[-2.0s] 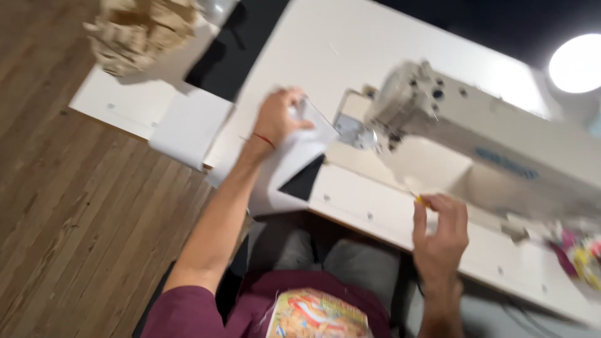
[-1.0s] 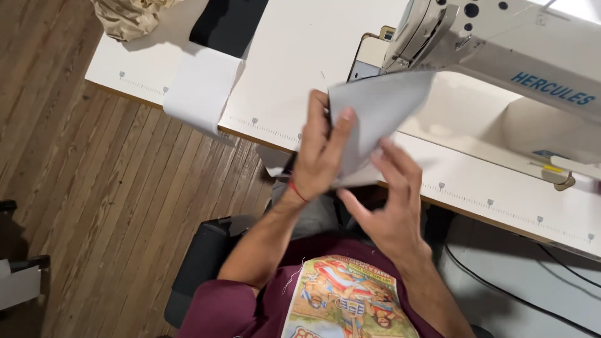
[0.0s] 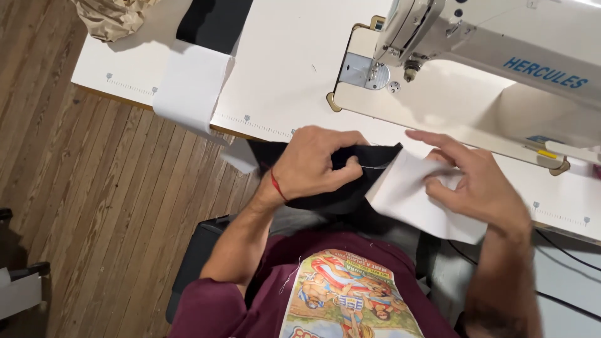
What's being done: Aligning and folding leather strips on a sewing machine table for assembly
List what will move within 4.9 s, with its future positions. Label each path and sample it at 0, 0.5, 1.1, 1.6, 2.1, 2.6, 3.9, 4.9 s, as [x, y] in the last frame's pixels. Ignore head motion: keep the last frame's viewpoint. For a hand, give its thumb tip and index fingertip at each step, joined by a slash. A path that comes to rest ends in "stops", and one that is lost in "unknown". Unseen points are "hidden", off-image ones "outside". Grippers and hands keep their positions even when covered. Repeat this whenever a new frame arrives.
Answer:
black and white leather strip: [362, 183] [343, 196] [392, 216] [434, 222] [435, 205] [437, 201] [412, 209] [409, 213]
yellow-handled seam ripper: [546, 153] [546, 153] [546, 153] [542, 166] [538, 177] [510, 180] hidden hidden
left hand: [358, 160]/[369, 153] [358, 171]/[363, 176] [438, 199]/[441, 169] [501, 183]/[504, 178] [497, 149]/[499, 145] [503, 153]/[502, 149] outside outside
right hand: [432, 184]/[412, 137] [406, 155]/[404, 155] [471, 165]/[466, 174] [551, 161]/[546, 164] [534, 176]/[538, 171] [499, 175]/[503, 174] [468, 164]/[482, 158] [472, 169]/[481, 182]

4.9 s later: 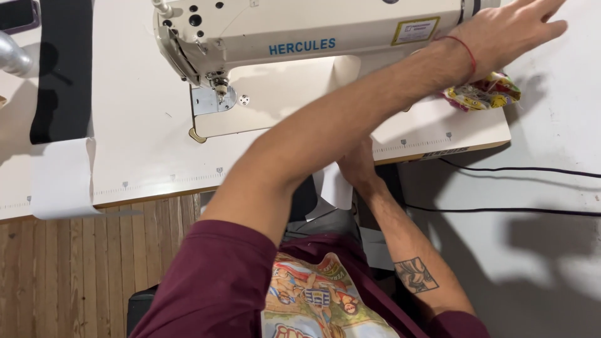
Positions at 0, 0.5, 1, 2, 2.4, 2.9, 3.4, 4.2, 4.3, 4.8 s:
black and white leather strip: [308, 197] [300, 192] [316, 191] [175, 216] [207, 218] [248, 214] [204, 190] [135, 140] [130, 134] [129, 143]
yellow-handled seam ripper: hidden hidden [348, 111] [378, 110] [369, 96] stops
left hand: [502, 35]/[546, 29] [485, 48]/[509, 57] [314, 167]/[316, 155] [194, 216]/[197, 204] [222, 218]/[228, 202] [218, 232]/[229, 181] [89, 195]/[56, 209] [231, 153]/[231, 133] [233, 155]/[231, 136] [227, 153]/[224, 126]
right hand: [339, 136]/[350, 143] [340, 137]/[353, 152] [349, 110]/[347, 106] [388, 115]/[381, 111] [350, 126]/[352, 124] [298, 188]/[294, 175] unknown

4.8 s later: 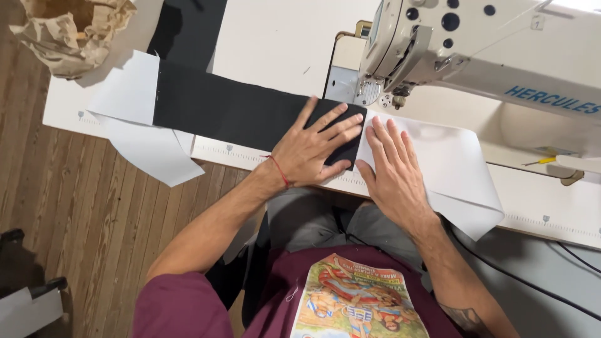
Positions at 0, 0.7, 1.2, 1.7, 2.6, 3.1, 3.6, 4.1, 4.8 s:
black and white leather strip: [254, 113] [250, 99] [251, 96] [251, 95] [248, 98] [251, 95] [249, 93] [251, 94] [246, 95]
left hand: [353, 163]/[361, 131] [344, 143]/[358, 103] [342, 143]/[357, 99] [343, 142]/[363, 94] [352, 142]/[365, 98] [357, 137]/[370, 98] [358, 137]/[370, 97] [354, 141]/[368, 99] [351, 140]/[363, 101]
right hand: [357, 159]/[367, 126] [347, 141]/[360, 104] [349, 139]/[361, 100] [349, 138]/[362, 100] [369, 145]/[379, 107] unknown

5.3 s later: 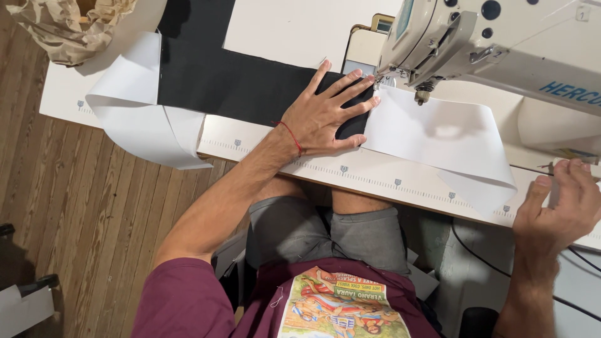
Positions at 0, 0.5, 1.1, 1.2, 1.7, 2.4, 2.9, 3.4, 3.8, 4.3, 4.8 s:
black and white leather strip: [258, 90] [259, 90] [259, 90] [260, 89] [259, 89] [261, 87] [261, 82] [261, 78] [266, 69] [270, 59] [270, 51]
left hand: [366, 139]/[379, 100] [367, 140]/[380, 99] [368, 140]/[380, 99] [367, 139]/[380, 99] [367, 140]/[380, 100] [370, 137]/[384, 95] [372, 134]/[375, 82] [374, 127]/[381, 69] [373, 113]/[384, 62] [374, 105]/[383, 64] [373, 95]/[379, 58]
right hand: [550, 177]/[558, 163] [547, 177]/[559, 163] [547, 178]/[559, 163] [546, 178]/[559, 163] [546, 178]/[562, 163] [398, 169]/[415, 133] [373, 128]/[392, 88] [376, 122]/[393, 79] [377, 137]/[374, 116] [379, 133]/[379, 107] [379, 142]/[390, 107]

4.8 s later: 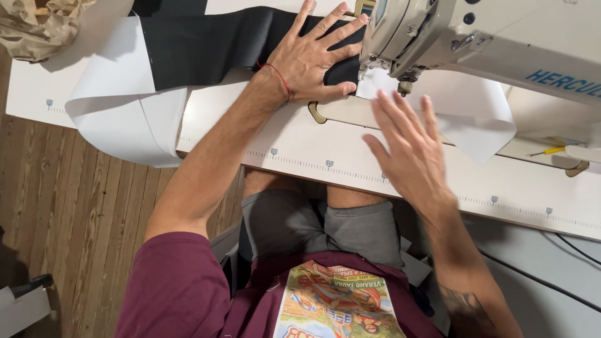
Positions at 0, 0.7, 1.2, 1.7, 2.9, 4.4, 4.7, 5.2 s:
black and white leather strip: [246, 42] [242, 36] [242, 27] [243, 23] [246, 23] [241, 28] [240, 28] [239, 34]
left hand: [355, 87]/[362, 47] [357, 75]/[364, 32] [356, 69]/[364, 26] [357, 67]/[365, 24] [359, 65]/[368, 20] [364, 70]/[366, 24] [363, 71]/[365, 24] [362, 66]/[366, 15]
right hand: [361, 136]/[372, 99] [509, 171]/[560, 151] [508, 169]/[565, 151] [512, 172]/[535, 150] [519, 178]/[546, 161] [519, 184]/[561, 165] stops

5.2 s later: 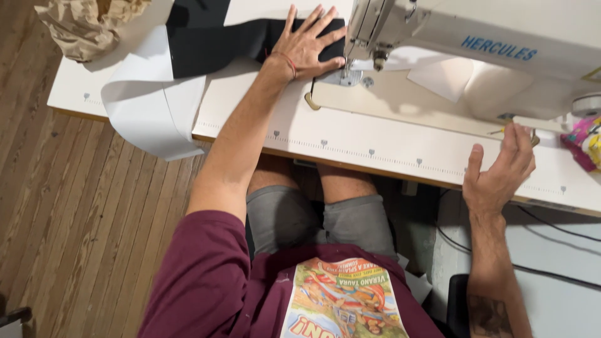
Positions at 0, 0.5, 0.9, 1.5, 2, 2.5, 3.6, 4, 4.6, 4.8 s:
black and white leather strip: [249, 39] [249, 46] [244, 55] [254, 93] [269, 112] [268, 109] [260, 118] [251, 123] stops
yellow-handled seam ripper: [501, 130] [501, 130] [500, 126] [455, 140] [324, 84] [319, 85] [279, 89] [261, 78] [249, 73] [250, 74]
left hand: [346, 61]/[347, 27] [345, 38]/[344, 11] [336, 47]/[333, 21] [312, 32]/[289, 26] [274, 51]/[245, 60] [271, 49]/[246, 61] [265, 56]/[255, 63] [229, 70]/[233, 75] stops
right hand: [479, 146]/[508, 126] [499, 157]/[498, 142] [501, 145]/[501, 125] [459, 144]/[461, 136] [321, 87]/[328, 90] [317, 85]/[324, 90] [284, 93]/[279, 85] [259, 80]/[270, 80] [250, 74]/[259, 69] [252, 76]/[262, 73]

